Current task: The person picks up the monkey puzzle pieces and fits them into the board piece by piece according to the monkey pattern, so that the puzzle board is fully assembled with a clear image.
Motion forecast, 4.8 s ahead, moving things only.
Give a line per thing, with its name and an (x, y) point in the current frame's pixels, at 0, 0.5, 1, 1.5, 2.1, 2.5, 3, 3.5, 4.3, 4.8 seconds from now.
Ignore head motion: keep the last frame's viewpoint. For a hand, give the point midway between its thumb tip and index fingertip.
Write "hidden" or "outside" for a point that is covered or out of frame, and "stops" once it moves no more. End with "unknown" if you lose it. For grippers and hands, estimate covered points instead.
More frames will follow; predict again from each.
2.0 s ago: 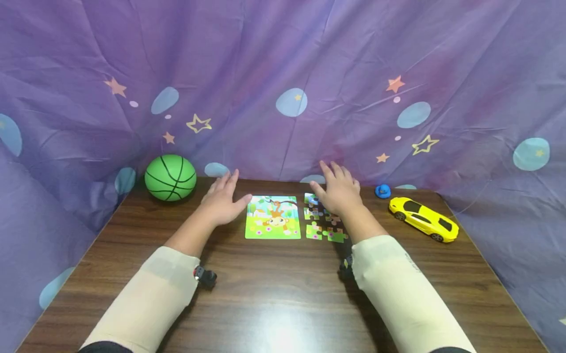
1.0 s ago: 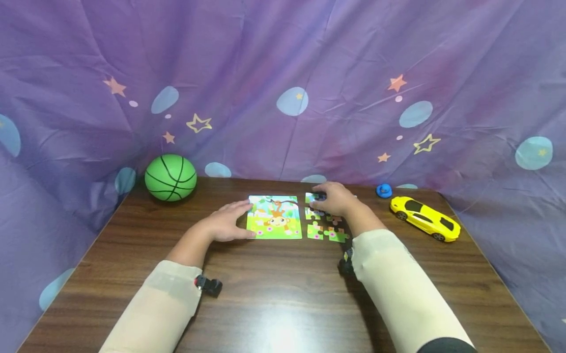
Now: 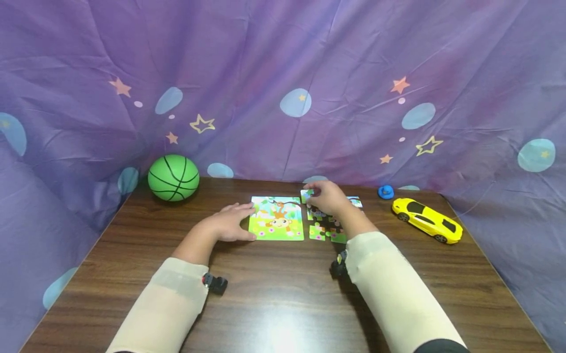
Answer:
puzzle corner piece with sky and green leaves: (308, 196) (281, 194) (264, 200) (262, 202) stops
right hand: (312, 194) (287, 195) (272, 200) (271, 202) (270, 205) (270, 205) (275, 198) (310, 187) (342, 192) (342, 197)

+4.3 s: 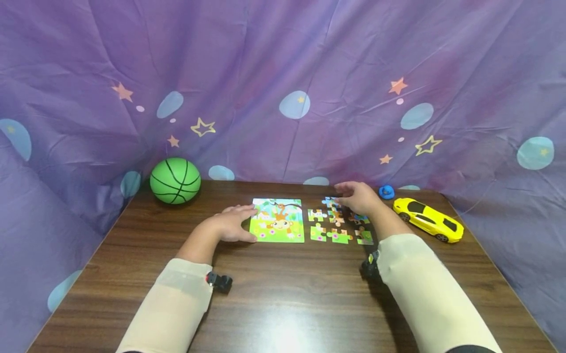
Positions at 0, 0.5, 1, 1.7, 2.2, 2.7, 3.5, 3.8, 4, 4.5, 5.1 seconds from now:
blue puzzle edge piece with branch and monkey tail: (332, 202) (332, 202) (333, 198) (305, 195) (283, 202) (279, 204) stops
right hand: (342, 193) (343, 198) (343, 197) (314, 193) (293, 199) (287, 202) (282, 205) (281, 206) (281, 206) (282, 205) (295, 192)

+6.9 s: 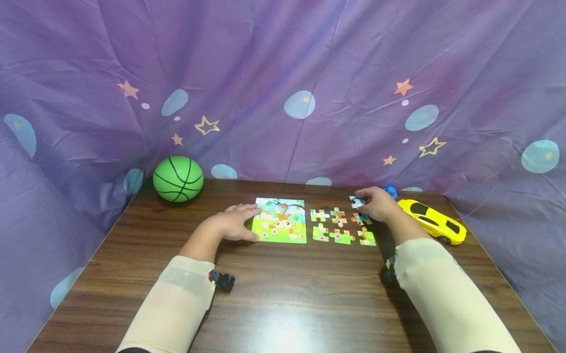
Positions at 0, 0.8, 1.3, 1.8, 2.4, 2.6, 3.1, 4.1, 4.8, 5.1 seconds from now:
light blue puzzle corner piece with branch: (357, 201) (342, 195) (319, 196) (302, 202) (296, 204) stops
right hand: (362, 200) (348, 192) (327, 196) (311, 200) (303, 204) (303, 206) (302, 207) (302, 207) (301, 207) (308, 202)

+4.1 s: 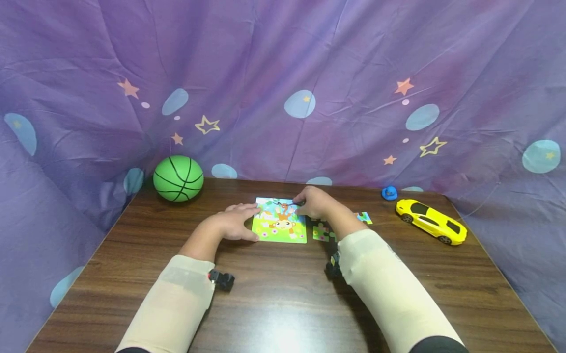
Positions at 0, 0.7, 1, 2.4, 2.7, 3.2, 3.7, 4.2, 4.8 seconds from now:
pale green and white puzzle edge piece: (317, 216) (317, 216) (317, 216) (319, 215) (319, 215) (320, 215) (320, 212) (313, 207) (286, 207)
right hand: (302, 206) (301, 207) (309, 201) (328, 211) (328, 211) (327, 212) (326, 211) (320, 204) (290, 207)

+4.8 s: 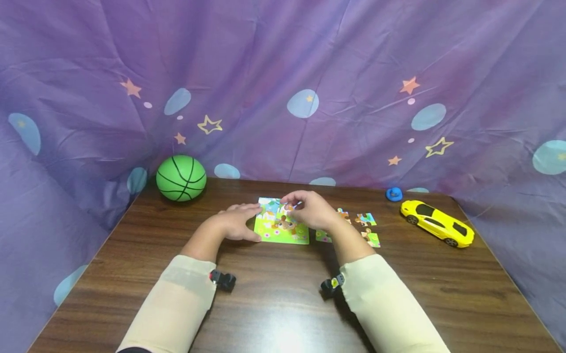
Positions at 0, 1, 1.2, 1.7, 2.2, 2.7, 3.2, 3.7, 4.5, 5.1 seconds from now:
pale green and white puzzle edge piece: (288, 208) (267, 213) stops
right hand: (293, 208) (278, 217) (277, 217) (274, 217) (274, 216) (274, 216) (286, 213) (324, 201) (349, 215) (350, 215)

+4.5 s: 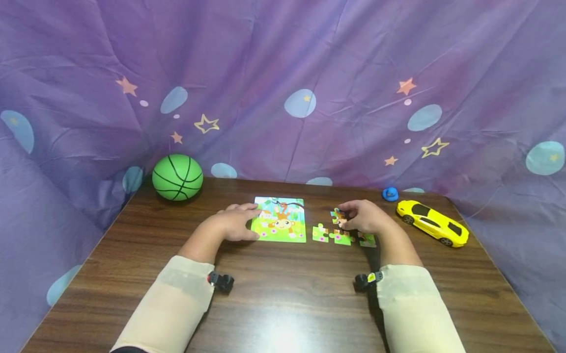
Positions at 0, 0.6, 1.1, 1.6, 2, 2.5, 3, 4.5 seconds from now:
orange puzzle center piece with monkey face: (340, 217) (341, 216) (339, 211) (308, 210) (286, 214) (280, 215) stops
right hand: (346, 215) (347, 214) (347, 209) (317, 207) (297, 207) (288, 207) (287, 216) (286, 215)

